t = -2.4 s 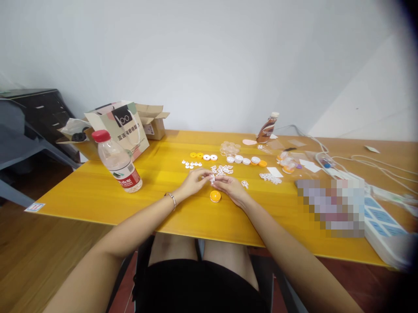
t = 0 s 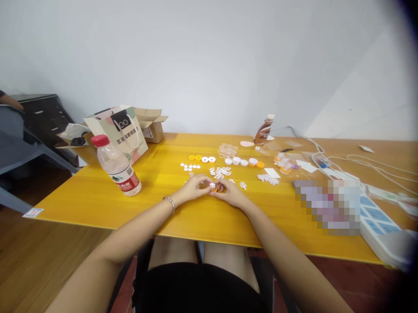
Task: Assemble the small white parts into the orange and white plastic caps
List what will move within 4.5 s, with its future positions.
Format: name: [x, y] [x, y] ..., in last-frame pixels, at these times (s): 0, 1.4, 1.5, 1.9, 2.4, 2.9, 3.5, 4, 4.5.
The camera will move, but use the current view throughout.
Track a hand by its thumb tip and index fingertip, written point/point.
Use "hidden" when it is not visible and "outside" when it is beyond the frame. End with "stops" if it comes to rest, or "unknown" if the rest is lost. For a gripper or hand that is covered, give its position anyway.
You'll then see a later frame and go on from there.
clear plastic dome cover: hidden hidden hidden [224, 152] [220, 174] [213, 181] [213, 176] [213, 177] [212, 180]
left hand: [213, 188]/[213, 186] [222, 156]/[223, 151] [223, 154]/[224, 151] [223, 155]/[223, 152] [217, 174]/[218, 167] [216, 187]/[218, 182] [213, 180]/[214, 173] [212, 178]/[214, 174] [213, 178]/[210, 178]

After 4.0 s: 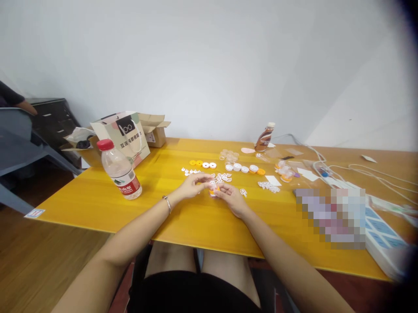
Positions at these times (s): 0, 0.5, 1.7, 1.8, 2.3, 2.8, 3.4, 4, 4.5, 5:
orange plastic cap: [215, 190] [215, 191] [214, 190] [214, 190] [214, 189] [213, 190] [215, 191] [227, 182] [258, 179] [284, 177]
clear plastic dome cover: [213, 183] [212, 186] [210, 185] [211, 184] [211, 184] [211, 185] [211, 188] [225, 178] hidden hidden
left hand: [211, 184]/[214, 180] [213, 184]/[209, 184] [210, 184]/[212, 177] [209, 184]/[213, 173] [211, 184]/[213, 179] [210, 184]/[211, 179] [212, 185]/[212, 184] [217, 192]/[220, 176] [202, 174]/[206, 170] [182, 163]/[184, 162]
right hand: [214, 192]/[213, 189] [211, 194]/[213, 189] [211, 193]/[211, 188] [211, 192]/[211, 188] [211, 192]/[211, 188] [211, 192]/[211, 187] [211, 194]/[206, 188] [222, 182]/[225, 176] unknown

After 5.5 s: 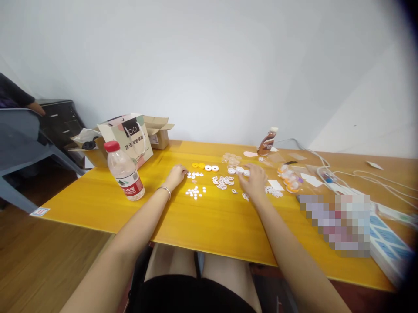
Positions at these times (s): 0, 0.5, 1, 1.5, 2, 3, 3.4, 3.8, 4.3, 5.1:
orange plastic cap: [195, 165] [195, 165] [195, 165] [195, 165] [196, 164] [214, 201] stops
small white peg: hidden hidden hidden hidden hidden hidden hidden hidden [191, 179] [211, 193]
left hand: [185, 171]/[187, 173] [215, 197]/[217, 198] [215, 202]/[219, 198] [194, 166]/[194, 162] [200, 167]/[198, 161] [198, 179]/[199, 180] [191, 180]/[192, 182] [193, 181]/[194, 183] [188, 181]/[190, 183] [211, 196]/[211, 196]
right hand: [241, 172]/[245, 165] [229, 183]/[228, 178] [231, 182]/[230, 179] [240, 179]/[239, 178] [239, 179]/[238, 179] [236, 180]/[234, 181] [235, 181]/[234, 182] [231, 182]/[230, 183] [227, 185]/[226, 186] [214, 202]/[213, 193]

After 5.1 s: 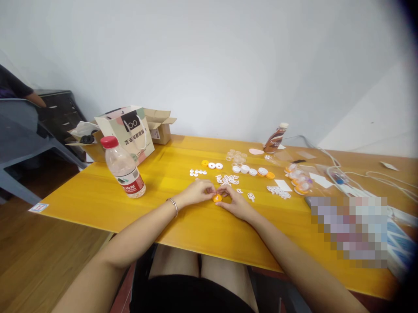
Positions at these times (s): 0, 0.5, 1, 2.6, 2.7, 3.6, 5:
orange plastic cap: [217, 199] [219, 199] [220, 199] [219, 199] [219, 199] [218, 198] [215, 178]
right hand: [218, 202]/[217, 192] [217, 202]/[217, 192] [217, 202]/[218, 192] [219, 201]/[217, 197] [219, 201]/[216, 197] [218, 201]/[219, 202] [214, 182]/[216, 176]

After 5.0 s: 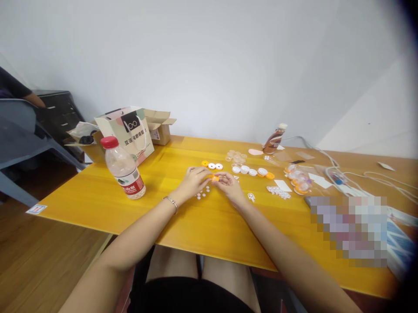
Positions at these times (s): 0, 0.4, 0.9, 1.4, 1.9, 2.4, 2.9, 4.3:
tiny white wheel: hidden hidden hidden hidden hidden [199, 187] [207, 180] [211, 181]
left hand: [209, 179]/[212, 177] [204, 183]/[208, 184] [201, 187]/[201, 187] [199, 187]/[201, 187] [199, 188]/[198, 189] [195, 187]/[196, 190] [208, 183]/[209, 183] [213, 184]/[212, 185]

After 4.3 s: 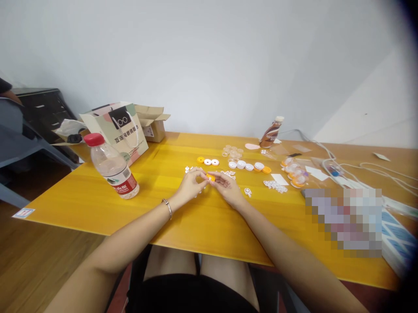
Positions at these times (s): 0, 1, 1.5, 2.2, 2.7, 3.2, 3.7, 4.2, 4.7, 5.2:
tiny white wheel: hidden hidden hidden hidden [198, 186] [201, 173] [205, 177] hidden hidden hidden
left hand: [208, 181]/[208, 182] [210, 182]/[207, 180] [209, 182]/[205, 180] [196, 184]/[198, 184] [194, 183]/[196, 187] [202, 176]/[204, 176] [205, 177]/[206, 177] [207, 180]/[207, 180] stops

